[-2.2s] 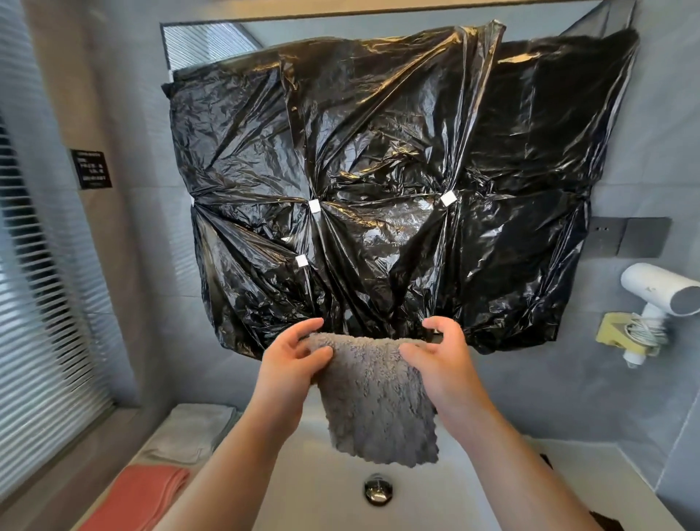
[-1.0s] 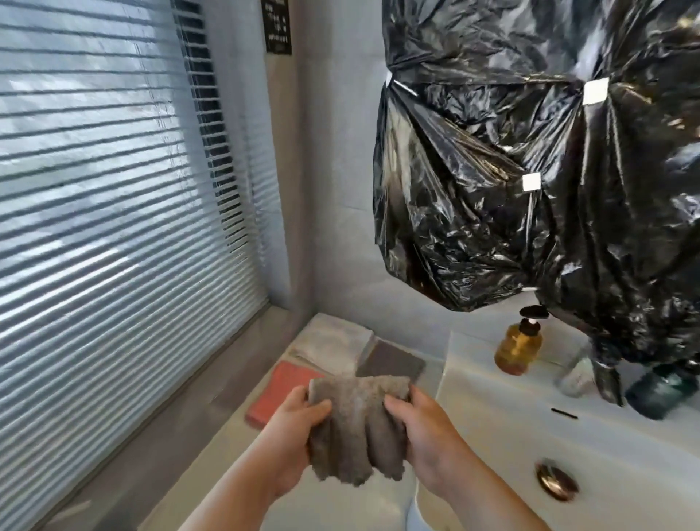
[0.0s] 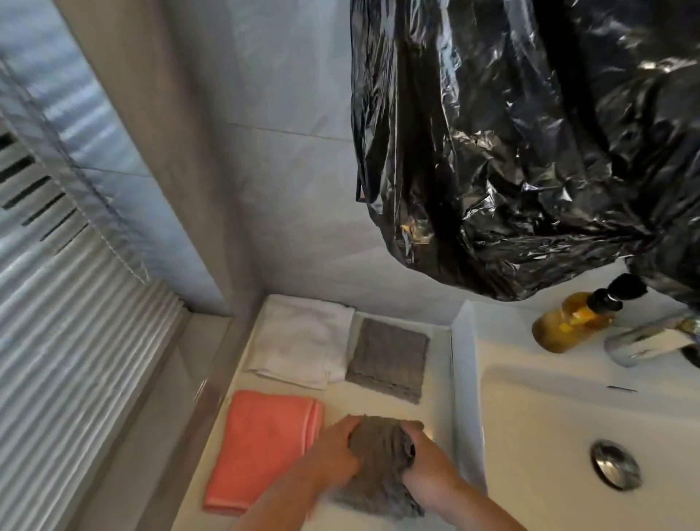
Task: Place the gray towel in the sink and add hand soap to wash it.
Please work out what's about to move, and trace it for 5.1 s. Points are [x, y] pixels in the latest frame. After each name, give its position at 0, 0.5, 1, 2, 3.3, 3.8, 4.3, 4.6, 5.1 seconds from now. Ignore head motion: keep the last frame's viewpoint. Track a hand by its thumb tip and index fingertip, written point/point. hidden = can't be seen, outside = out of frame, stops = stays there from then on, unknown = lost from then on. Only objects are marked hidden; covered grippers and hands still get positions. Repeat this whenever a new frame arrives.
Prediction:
gray towel: [388, 358] [392, 355] [394, 370] hidden outside outside outside stops
left hand: [353, 460]/[365, 422] [374, 370]/[368, 363] [369, 350]/[374, 360] outside outside outside/[581, 468] outside outside [616, 323]/[574, 297]
right hand: [397, 463]/[388, 428] [406, 381]/[418, 381] [415, 351]/[406, 363] outside outside outside/[670, 478] outside outside outside

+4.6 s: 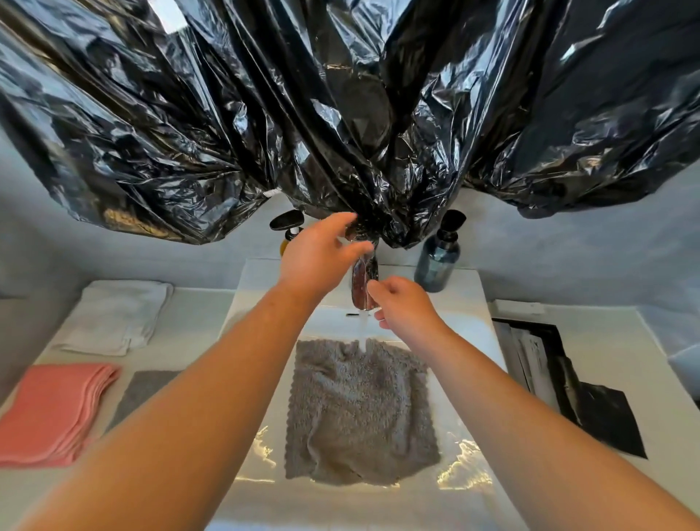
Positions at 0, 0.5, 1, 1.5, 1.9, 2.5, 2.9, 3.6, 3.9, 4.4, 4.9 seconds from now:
gray towel: [361, 411] [361, 411] [361, 411] [361, 411] [361, 411] [361, 411] [361, 411] [359, 411] [360, 416] [362, 443] [355, 357]
amber soap pump bottle: [289, 241] [303, 252] [404, 432] [387, 463] [377, 460] [447, 473] [349, 370] [296, 265] stops
left hand: [365, 241]/[350, 216] [323, 255]/[297, 240] [429, 433]/[408, 396] [409, 470]/[403, 450] [394, 467]/[392, 454] [460, 480]/[454, 473] [372, 393]/[350, 368] [295, 313]/[283, 300] [305, 355]/[316, 359] [313, 430]/[308, 422] [324, 320]/[351, 318]
right hand: [369, 278]/[370, 300] [406, 330]/[399, 335] [376, 352]/[367, 327] [348, 391]/[342, 353] [346, 396]/[339, 364] [432, 403]/[433, 380] [419, 365]/[423, 346] [419, 362]/[415, 375] [417, 363]/[412, 368] [409, 426]/[415, 420] [373, 361]/[374, 355]

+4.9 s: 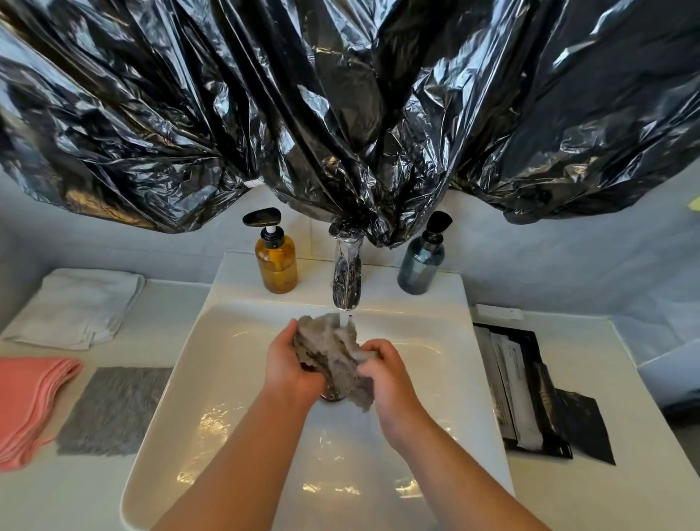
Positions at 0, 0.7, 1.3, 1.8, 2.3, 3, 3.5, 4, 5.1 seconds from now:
gray towel: [334, 357] [339, 337] [333, 335] [337, 345] [345, 352] [348, 351] [341, 349] [336, 353] [350, 362]
left hand: [303, 318]/[331, 317] [345, 326]/[354, 328] [333, 306]/[337, 318] [322, 321]/[339, 328] [348, 330]/[355, 349] [348, 332]/[360, 349] [345, 328]/[357, 338] [343, 320]/[348, 327] [343, 340]/[356, 355]
right hand: [352, 362]/[353, 356] [350, 313]/[343, 322] [354, 322]/[343, 339] [359, 323]/[349, 323] [356, 305]/[348, 318] [361, 310]/[350, 321] [337, 316]/[338, 325] [341, 317]/[330, 338] [366, 320]/[351, 331]

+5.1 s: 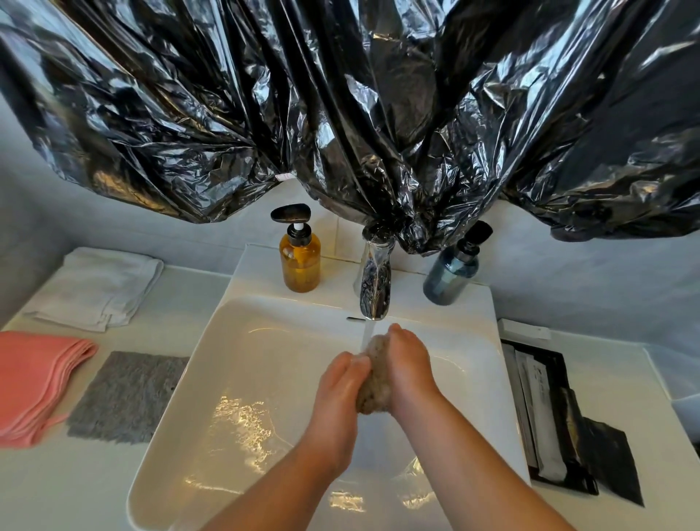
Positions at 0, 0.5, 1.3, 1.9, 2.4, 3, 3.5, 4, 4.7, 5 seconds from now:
gray towel: [375, 378] [368, 380] [364, 379] [368, 388] [361, 360] [360, 370] [356, 379] [360, 367] [367, 366] [355, 371]
left hand: [368, 353]/[380, 369] [364, 359]/[382, 371] [356, 344]/[381, 363] [367, 348]/[379, 372] [359, 333]/[372, 338] [350, 331]/[359, 356] [340, 337]/[354, 342] [353, 373]/[343, 375] [349, 318]/[361, 326] [356, 328]/[370, 333]
right hand: [390, 330]/[374, 340] [384, 336]/[361, 350] [378, 334]/[359, 352] [373, 341]/[358, 359] [378, 337]/[361, 353] [370, 357]/[358, 368] [376, 355]/[352, 373] [347, 335]/[346, 347] [373, 357]/[371, 346] [357, 327]/[358, 340]

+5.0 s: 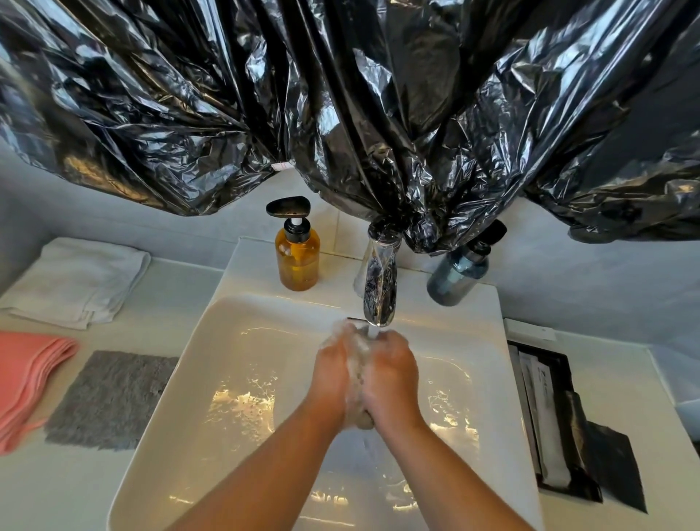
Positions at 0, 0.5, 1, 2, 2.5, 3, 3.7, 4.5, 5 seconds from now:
gray towel: [355, 378] [359, 365] [365, 395] [362, 362] [354, 385] [364, 373] [359, 406] [359, 388] [363, 388]
left hand: [357, 331]/[372, 338] [331, 316]/[345, 325] [377, 350]/[385, 376] [361, 328]/[373, 341] [339, 339]/[346, 346] [374, 359]/[357, 359] [355, 354]/[380, 373] [358, 343]/[362, 358] [361, 366]/[370, 362]
right hand: [359, 331]/[360, 345] [366, 347]/[351, 355] [376, 329]/[364, 340] [358, 319]/[364, 348] [369, 352]/[352, 360] [381, 330]/[374, 343] [363, 368]/[366, 346] [376, 351]/[364, 369] [380, 324]/[367, 314]

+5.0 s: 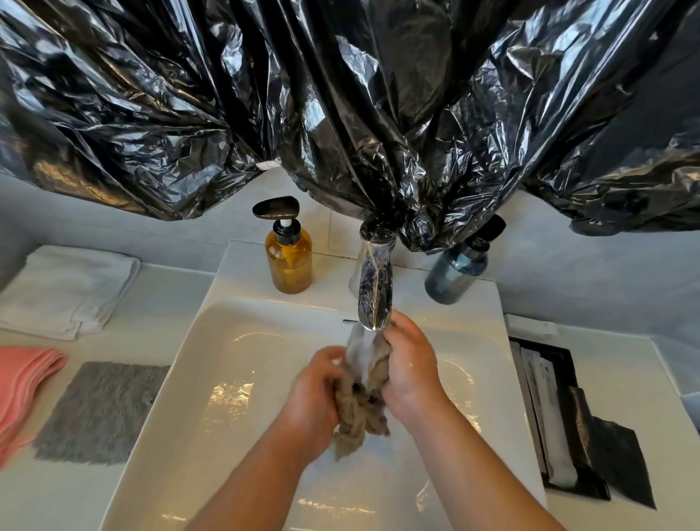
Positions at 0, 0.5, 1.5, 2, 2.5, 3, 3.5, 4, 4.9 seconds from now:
gray towel: [361, 394] [356, 356] [350, 360] [354, 374] [355, 364] [357, 377] [366, 385] [378, 375] [348, 387]
left hand: [357, 372]/[367, 366] [346, 323]/[359, 338] [351, 345]/[366, 357] [336, 332]/[349, 341] [372, 347]/[369, 357] [334, 322]/[338, 343] [359, 351]/[356, 373] [372, 326]/[375, 334] [358, 342]/[365, 336]
right hand: [377, 327]/[362, 316] [348, 325]/[348, 348] [347, 330]/[352, 342] [372, 367]/[353, 364] [371, 338]/[356, 349] [374, 346]/[360, 351] [382, 337]/[371, 351] [402, 355]/[385, 350] [362, 333]/[352, 342]

